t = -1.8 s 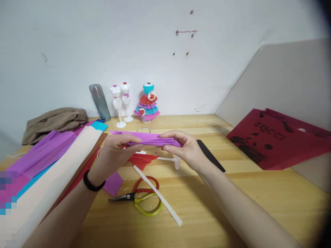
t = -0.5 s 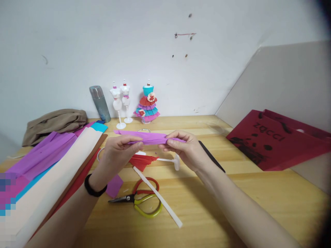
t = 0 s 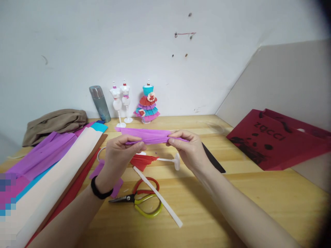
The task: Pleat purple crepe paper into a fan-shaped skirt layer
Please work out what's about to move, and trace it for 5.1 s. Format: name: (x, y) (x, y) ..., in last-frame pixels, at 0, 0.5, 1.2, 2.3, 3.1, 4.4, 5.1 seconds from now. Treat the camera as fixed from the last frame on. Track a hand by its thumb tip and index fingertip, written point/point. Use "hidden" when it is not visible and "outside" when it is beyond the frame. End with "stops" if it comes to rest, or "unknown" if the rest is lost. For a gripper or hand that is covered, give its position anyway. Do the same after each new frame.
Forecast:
left hand: (144, 143)/(142, 142) (143, 142)/(139, 140) (140, 139)/(139, 134) (140, 141)/(138, 129) (136, 140)/(140, 138) (139, 140)/(137, 134) (137, 139)/(135, 140)
right hand: (168, 141)/(171, 138) (165, 142)/(169, 140) (164, 142)/(168, 140) (164, 141)/(165, 134) (165, 140)/(161, 136) (162, 142)/(161, 141) (164, 141)/(164, 140)

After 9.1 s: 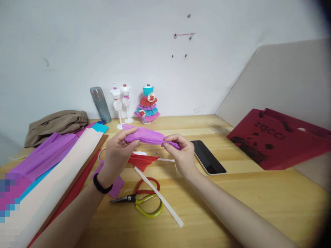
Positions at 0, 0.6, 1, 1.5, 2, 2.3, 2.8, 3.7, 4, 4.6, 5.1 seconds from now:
left hand: (139, 140)/(137, 130) (136, 139)/(138, 134) (136, 139)/(137, 136) (135, 140)/(138, 135) (135, 139)/(138, 139) (135, 139)/(138, 141) (137, 140)/(138, 140) (138, 142)/(138, 141) (139, 143)/(141, 139) (151, 154)/(144, 139) (144, 146)/(143, 147)

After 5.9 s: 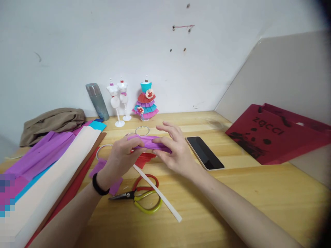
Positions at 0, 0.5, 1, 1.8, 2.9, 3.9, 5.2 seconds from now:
pleated purple crepe paper piece: (149, 143) (148, 142) (148, 136) (148, 135) (146, 137) stops
left hand: (143, 146)/(142, 152) (144, 147)/(143, 152) (140, 142)/(139, 144) (138, 140)/(138, 140) (138, 138)/(135, 137) (136, 135)/(128, 126) (141, 137)/(134, 141)
right hand: (155, 148)/(153, 143) (157, 146)/(155, 149) (162, 140)/(158, 139) (161, 140)/(164, 138) (161, 142)/(166, 143) (158, 143)/(163, 145) (156, 144)/(161, 146)

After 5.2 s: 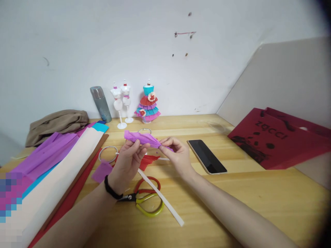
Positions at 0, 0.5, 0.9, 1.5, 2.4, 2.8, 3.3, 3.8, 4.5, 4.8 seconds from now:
pleated purple crepe paper piece: (147, 140) (154, 158) (161, 182) (154, 159) (151, 145) (148, 144) stops
left hand: (143, 140)/(137, 143) (153, 146)/(148, 156) (169, 166)/(162, 174) (155, 148)/(153, 155) (149, 141)/(148, 146) (149, 142)/(147, 146) (150, 142)/(147, 146) (147, 140)/(146, 142) (144, 139)/(144, 143) (148, 142)/(146, 145)
right hand: (159, 147)/(163, 148) (166, 147)/(157, 142) (154, 159)/(159, 158) (157, 153)/(154, 145) (153, 155)/(154, 134) (154, 156)/(151, 136) (155, 153)/(151, 138) (154, 153)/(153, 135) (156, 156)/(154, 145) (156, 151)/(156, 145)

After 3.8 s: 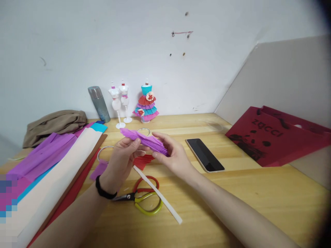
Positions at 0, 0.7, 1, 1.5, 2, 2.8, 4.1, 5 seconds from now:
left hand: (145, 139)/(144, 141) (141, 138)/(141, 142) (145, 141)/(144, 144) (144, 141)/(142, 142) (142, 138)/(140, 142) (141, 138)/(138, 140) (141, 140)/(139, 140) (136, 141)/(141, 135)
right hand: (152, 153)/(151, 135) (153, 155)/(151, 144) (153, 150)/(154, 144) (160, 143)/(157, 144) (158, 143)/(160, 145) (157, 144)/(156, 141) (161, 141)/(158, 143) (162, 141)/(159, 142)

